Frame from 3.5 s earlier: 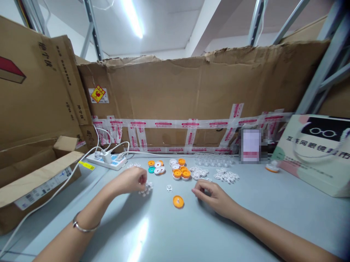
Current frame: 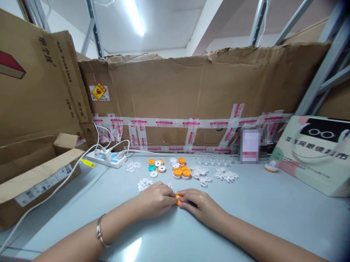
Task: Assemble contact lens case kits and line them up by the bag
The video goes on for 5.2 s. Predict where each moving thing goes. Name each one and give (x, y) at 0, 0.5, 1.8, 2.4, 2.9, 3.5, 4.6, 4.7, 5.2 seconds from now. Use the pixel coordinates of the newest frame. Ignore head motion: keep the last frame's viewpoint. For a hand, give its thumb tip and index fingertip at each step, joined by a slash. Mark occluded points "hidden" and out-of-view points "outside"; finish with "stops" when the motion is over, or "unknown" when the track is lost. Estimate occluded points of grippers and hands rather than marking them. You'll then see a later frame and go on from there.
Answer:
left hand: (174, 204)/(178, 205) (146, 172)/(147, 175) (174, 195)/(176, 196) (169, 202)/(176, 206) (167, 205)/(172, 207) (147, 181)/(150, 185) (145, 187)/(150, 191) stops
right hand: (180, 204)/(178, 206) (180, 203)/(179, 202) (180, 204)/(176, 198) (180, 204)/(177, 200) (180, 203)/(175, 200) (179, 206)/(176, 198) (183, 202)/(180, 197) (182, 201)/(180, 197) (185, 196)/(182, 192)

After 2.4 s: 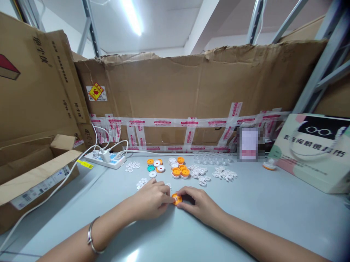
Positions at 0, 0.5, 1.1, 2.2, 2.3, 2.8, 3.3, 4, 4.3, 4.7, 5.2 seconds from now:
small white gear: hidden hidden hidden hidden hidden hidden (179, 191) (177, 200) stops
left hand: (167, 203)/(174, 206) (165, 206)/(170, 208) (145, 182)/(148, 186) (143, 188)/(148, 192) (143, 189)/(149, 192) (143, 187)/(149, 190) (176, 194)/(178, 192) (177, 206)/(176, 201) (177, 206)/(176, 201) (176, 206)/(176, 200) (180, 207)/(179, 204)
right hand: (178, 204)/(175, 200) (178, 204)/(173, 201) (177, 206)/(174, 199) (181, 202)/(178, 197) (180, 201)/(178, 197) (183, 197)/(180, 193) (181, 194)/(178, 196) (181, 202)/(176, 201) (181, 203)/(177, 202) (182, 203)/(178, 204) (185, 203)/(177, 205)

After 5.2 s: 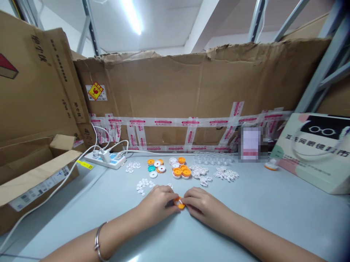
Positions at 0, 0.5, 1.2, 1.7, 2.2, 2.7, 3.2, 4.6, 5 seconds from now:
orange round lid: (180, 203) (181, 203) (180, 201) (185, 194) (188, 191) (189, 191) (187, 190) (189, 194) (187, 196)
small white gear: (177, 203) (178, 202) (178, 200) (183, 194) (186, 192) (186, 191) hidden hidden hidden
small white gear: (180, 202) (183, 201) (182, 201) (188, 194) (190, 191) (191, 190) (189, 189) hidden hidden
white round case body: hidden hidden hidden hidden (177, 160) (175, 175) (181, 184) (184, 194) (183, 194)
left hand: (182, 209)/(181, 206) (155, 175)/(157, 175) (172, 191)/(176, 191) (173, 177)/(177, 173) (174, 166)/(176, 168) (173, 177)/(172, 173) (181, 190)/(183, 177) (181, 197)/(191, 191) (181, 200)/(188, 194)
right hand: (187, 205)/(179, 207) (184, 209)/(178, 196) (181, 208)/(178, 200) (184, 203)/(184, 190) (187, 198)/(184, 186) (189, 196)/(187, 187) (186, 196)/(183, 185) (185, 201)/(180, 188) (184, 203)/(178, 192)

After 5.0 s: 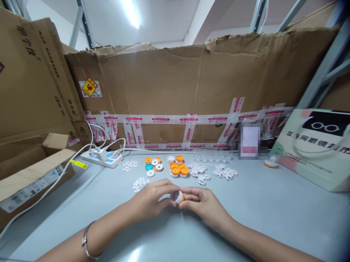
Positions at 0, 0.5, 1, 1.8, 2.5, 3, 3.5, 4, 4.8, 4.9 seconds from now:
small white gear: hidden hidden hidden hidden hidden (182, 193) (183, 195) (180, 200) (181, 198) (181, 197)
white round case body: (177, 196) (177, 201) (176, 195) (175, 195) (176, 196) (163, 191) (162, 207) hidden hidden hidden
left hand: (175, 202)/(183, 195) (172, 203)/(185, 200) (174, 202)/(182, 193) (176, 202)/(180, 192) (176, 203)/(184, 193) (165, 195)/(169, 187) (169, 201)/(172, 194) (173, 201)/(174, 203) stops
right hand: (178, 206)/(173, 193) (178, 210)/(173, 197) (177, 205)/(174, 191) (177, 205)/(173, 194) (178, 206)/(174, 194) (179, 203)/(180, 188) (178, 205)/(183, 190) (174, 211)/(181, 196) (176, 208)/(182, 195) (177, 206)/(182, 194)

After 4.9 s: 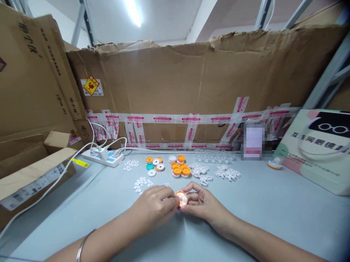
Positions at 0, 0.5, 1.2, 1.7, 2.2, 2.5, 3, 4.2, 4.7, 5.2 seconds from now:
white round case body: hidden hidden (170, 189) (175, 194) (179, 199) (178, 203) (178, 203) (176, 204) stops
left hand: (176, 203)/(176, 206) (174, 202)/(180, 204) (169, 196)/(173, 187) (176, 201)/(179, 189) (177, 207)/(183, 196) (176, 209)/(187, 200) (175, 208)/(187, 200) (179, 213)/(185, 201) (176, 211)/(183, 193) (179, 209)/(182, 193)
right hand: (180, 209)/(184, 195) (179, 210)/(184, 194) (179, 207)/(184, 196) (180, 208)/(187, 197) (179, 212)/(187, 200) (178, 213)/(184, 200) (179, 214)/(184, 201) (180, 211)/(184, 198) (204, 170)/(207, 173) (220, 171)/(220, 170)

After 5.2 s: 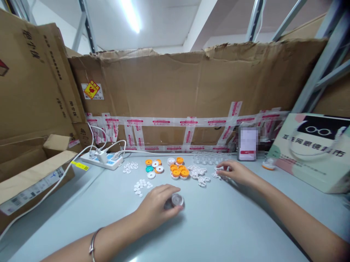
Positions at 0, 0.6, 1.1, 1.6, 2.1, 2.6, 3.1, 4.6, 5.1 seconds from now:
white slotted lens basket: (218, 170) (216, 166) (182, 188) (169, 174) (172, 178) (177, 185) (177, 187) (180, 193) (181, 195)
white lens holder frame: hidden hidden hidden hidden (200, 178) (193, 174) (190, 183) (183, 192) (184, 194)
left hand: (180, 208)/(183, 193) (179, 200)/(182, 190) (178, 192)/(179, 193) (165, 176)/(164, 177) (168, 180)/(167, 182) (173, 186)/(172, 188) (173, 187)/(173, 189) (177, 195)/(177, 199) (178, 197)/(178, 199)
right hand: (218, 172)/(217, 171) (212, 166)/(215, 168) (185, 183)/(188, 186) (200, 179)/(200, 178) (201, 177)/(203, 178) (195, 172)/(193, 170) (190, 183)/(188, 181) (182, 196)/(186, 191) (181, 198)/(187, 194)

